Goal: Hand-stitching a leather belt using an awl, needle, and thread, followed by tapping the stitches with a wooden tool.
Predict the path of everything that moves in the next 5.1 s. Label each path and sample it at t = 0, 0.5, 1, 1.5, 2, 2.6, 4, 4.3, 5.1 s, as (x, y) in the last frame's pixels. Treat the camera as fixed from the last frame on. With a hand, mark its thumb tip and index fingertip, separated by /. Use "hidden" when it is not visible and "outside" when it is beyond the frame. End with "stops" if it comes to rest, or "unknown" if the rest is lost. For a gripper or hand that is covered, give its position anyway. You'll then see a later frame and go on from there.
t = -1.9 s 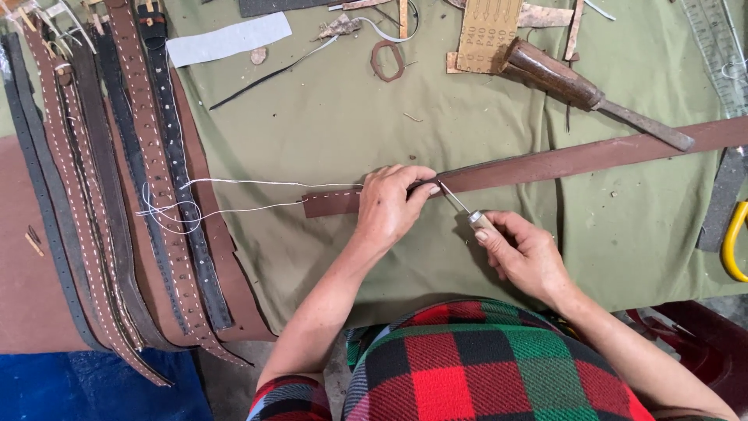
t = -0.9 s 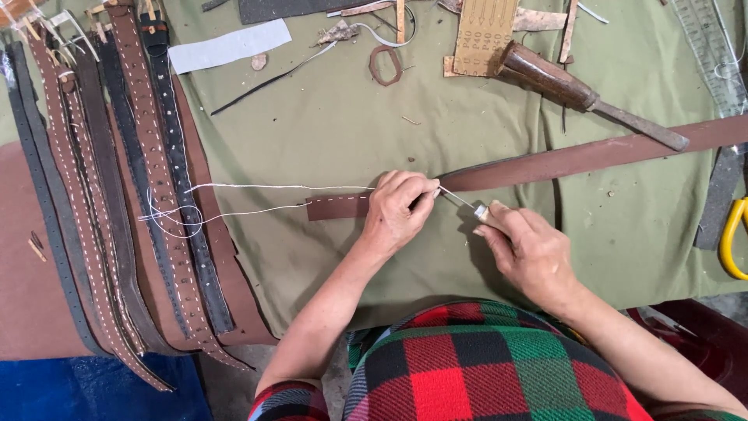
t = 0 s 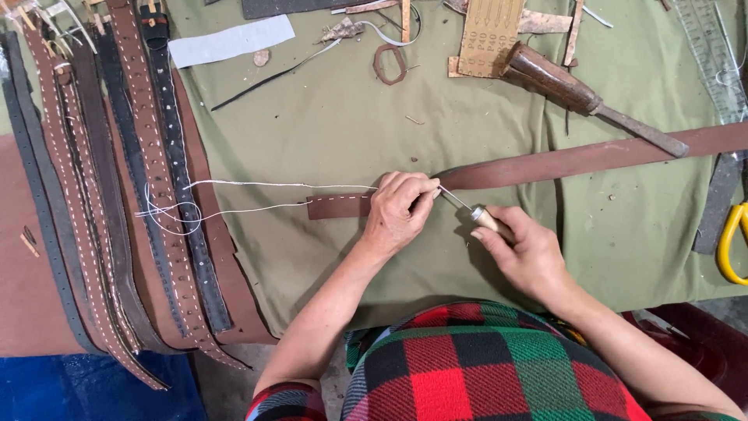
long brown leather belt strip: (526, 168) (529, 171) (540, 165) (549, 176) (561, 192) (550, 194) (538, 188) (549, 192) (553, 202)
wooden-handled awl: (482, 216) (484, 223) (474, 215) (463, 204) hidden hidden hidden hidden hidden
white stitching thread: (275, 184) (275, 184) (275, 184) (270, 190) (347, 193) (335, 195) (346, 189) stops
left hand: (432, 189)/(439, 185) (438, 189)/(440, 186) (433, 188)/(431, 181) (447, 207)/(456, 210) (464, 259)/(460, 254) (446, 221)/(463, 226) (445, 180)/(460, 209) (450, 181)/(465, 208) (461, 180)/(475, 188)
right hand: (479, 234)/(484, 211) (499, 216)/(477, 226) (468, 232)/(479, 206) (484, 205)/(472, 218) (492, 171)/(443, 206) (481, 183)/(434, 189) (469, 165)/(430, 163) (476, 165)/(438, 181) (477, 161)/(452, 205)

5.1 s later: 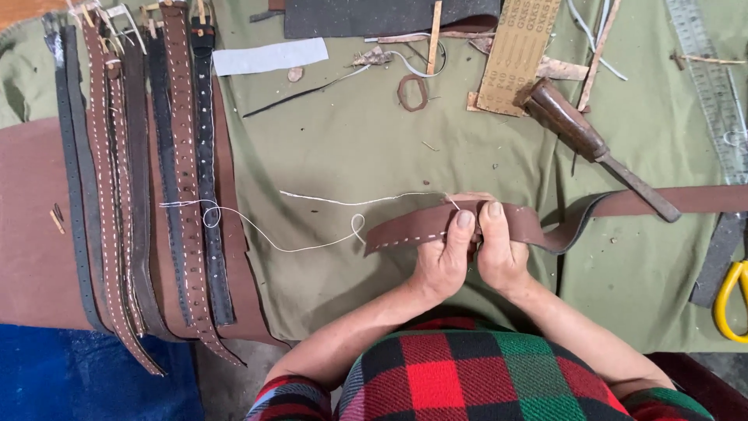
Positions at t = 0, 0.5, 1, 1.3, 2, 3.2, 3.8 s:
long brown leather belt strip: (554, 240) (556, 229) (559, 230) (541, 232) (538, 246) (534, 254) (535, 253)
wooden-handled awl: hidden hidden hidden (467, 236) (468, 285) (477, 293) (471, 295)
left hand: (469, 209)/(482, 217) (471, 217)/(477, 198) (469, 201)/(477, 216) (444, 196)/(452, 212) (439, 224)/(448, 248) (453, 222)/(463, 243) (444, 223)/(452, 243)
right hand: (486, 193)/(459, 231) (493, 196)/(455, 198) (488, 206)/(460, 220) (475, 232)/(458, 237) (480, 273)/(451, 281) (484, 280)/(461, 300) (477, 285)/(453, 292)

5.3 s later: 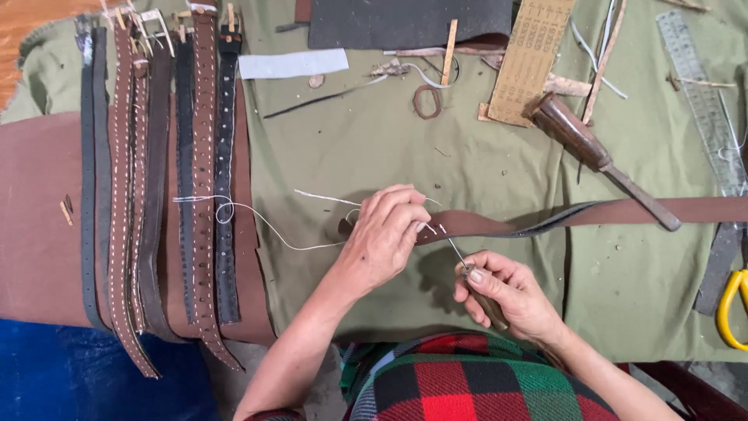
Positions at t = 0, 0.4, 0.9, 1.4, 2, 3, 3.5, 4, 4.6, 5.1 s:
long brown leather belt strip: (532, 225) (527, 229) (526, 234) (532, 240) (537, 245) (537, 252) (535, 249) (539, 241) (537, 241) (538, 231)
wooden-handled awl: (469, 271) (473, 276) (477, 280) (477, 288) (479, 281) (477, 275) (473, 271) (477, 265) (480, 271) (480, 271)
left hand: (418, 224)/(425, 221) (426, 235)/(436, 227) (425, 239)/(429, 235) (448, 238)/(447, 237) (442, 236)/(445, 231) (435, 228)/(447, 225) (453, 247)/(450, 228) (455, 230)/(447, 233) (454, 229)/(446, 236) (440, 236)/(456, 220)
right hand: (471, 273)/(459, 275) (473, 276)/(462, 277) (477, 280)/(464, 280) (476, 286)/(464, 289) (481, 283)/(467, 283) (482, 277)/(469, 272) (476, 272)/(464, 270) (467, 279)/(477, 257) (476, 285)/(474, 268) (488, 279)/(473, 265)

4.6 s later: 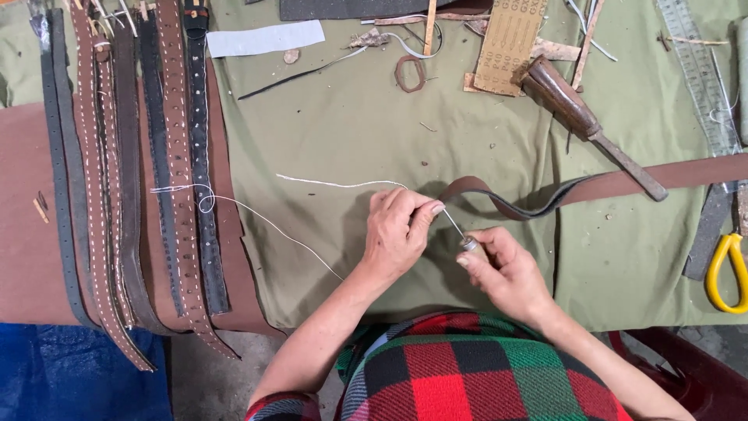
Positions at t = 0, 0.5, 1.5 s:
long brown leather belt strip: (526, 210) (527, 200) (528, 194)
left hand: (442, 203)/(434, 211) (427, 210)/(444, 193) (427, 210)/(442, 188)

